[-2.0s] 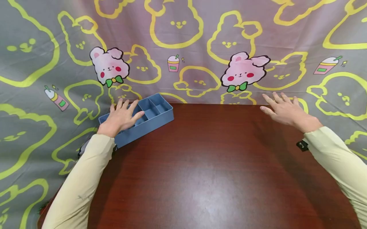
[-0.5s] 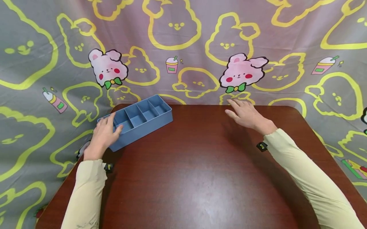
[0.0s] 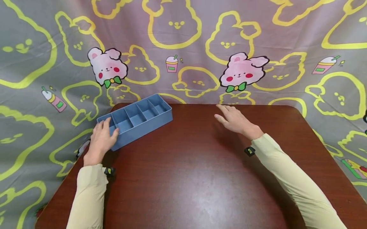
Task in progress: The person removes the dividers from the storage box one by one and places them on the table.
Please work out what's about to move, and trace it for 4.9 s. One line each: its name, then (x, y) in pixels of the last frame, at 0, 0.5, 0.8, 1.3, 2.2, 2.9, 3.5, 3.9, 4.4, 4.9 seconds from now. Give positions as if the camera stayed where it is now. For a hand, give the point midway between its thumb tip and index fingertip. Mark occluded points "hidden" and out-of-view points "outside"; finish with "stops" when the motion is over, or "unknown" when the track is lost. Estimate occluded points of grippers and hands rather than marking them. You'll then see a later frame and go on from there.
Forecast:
left hand: (112, 123) (105, 123) (101, 123) (100, 124) (98, 128) (98, 129) (98, 130) (99, 130) (101, 130) (101, 128)
right hand: (216, 111) (205, 114) (199, 114) (193, 114) (180, 113) (175, 114) (172, 112) (170, 111) (171, 112) (173, 115)

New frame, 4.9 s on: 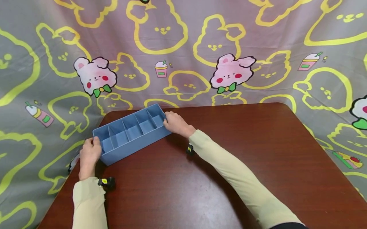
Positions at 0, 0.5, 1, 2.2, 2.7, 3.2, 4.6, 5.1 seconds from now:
blue plastic storage box: (132, 134) (133, 134) (136, 135) (143, 134) (147, 134) (149, 134) (160, 132) (164, 131)
left hand: (92, 138) (94, 140) (95, 141) (105, 138) (108, 137) (110, 136) (122, 132) (126, 131)
right hand: (165, 120) (166, 119) (168, 119) (176, 121) (180, 121) (182, 122) (192, 124) (196, 124)

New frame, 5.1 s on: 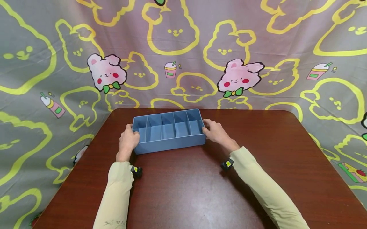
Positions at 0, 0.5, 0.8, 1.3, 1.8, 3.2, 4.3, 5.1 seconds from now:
blue plastic storage box: (169, 131) (172, 131) (172, 130) (174, 130) (177, 130) (183, 130) (190, 129) (193, 129)
left hand: (133, 128) (136, 127) (136, 127) (139, 126) (141, 125) (148, 124) (155, 123) (158, 123)
right hand: (202, 125) (205, 124) (206, 124) (209, 124) (211, 124) (218, 127) (225, 127) (228, 127)

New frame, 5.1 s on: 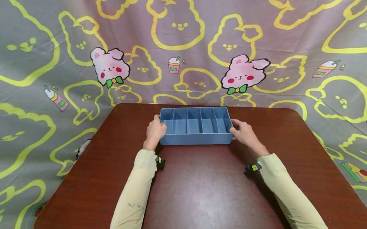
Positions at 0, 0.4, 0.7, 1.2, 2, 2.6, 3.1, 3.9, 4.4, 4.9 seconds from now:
blue plastic storage box: (196, 126) (198, 126) (199, 125) (201, 125) (204, 125) (207, 126) (209, 126) (211, 126) stops
left hand: (161, 119) (162, 118) (164, 118) (166, 117) (169, 117) (172, 116) (175, 117) stops
right hand: (231, 124) (234, 124) (234, 124) (235, 125) (239, 126) (243, 126) (245, 126) stops

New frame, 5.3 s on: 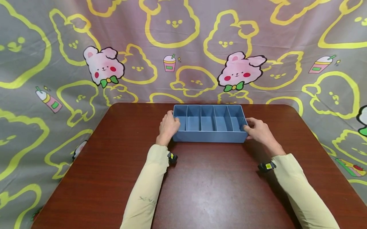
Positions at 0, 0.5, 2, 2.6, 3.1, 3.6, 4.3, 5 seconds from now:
left hand: (174, 114) (177, 109) (187, 110) (187, 113) (189, 115) (189, 116) (188, 117) (188, 114)

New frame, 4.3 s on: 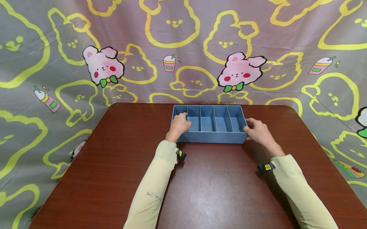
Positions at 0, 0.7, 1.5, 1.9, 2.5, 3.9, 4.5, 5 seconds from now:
blue plastic divider: (188, 118) (187, 117) (187, 115) (186, 115) (186, 113) (184, 111) stops
left hand: (188, 117) (188, 114) (188, 112) (188, 111) (187, 109) (183, 103) (181, 102) (179, 104)

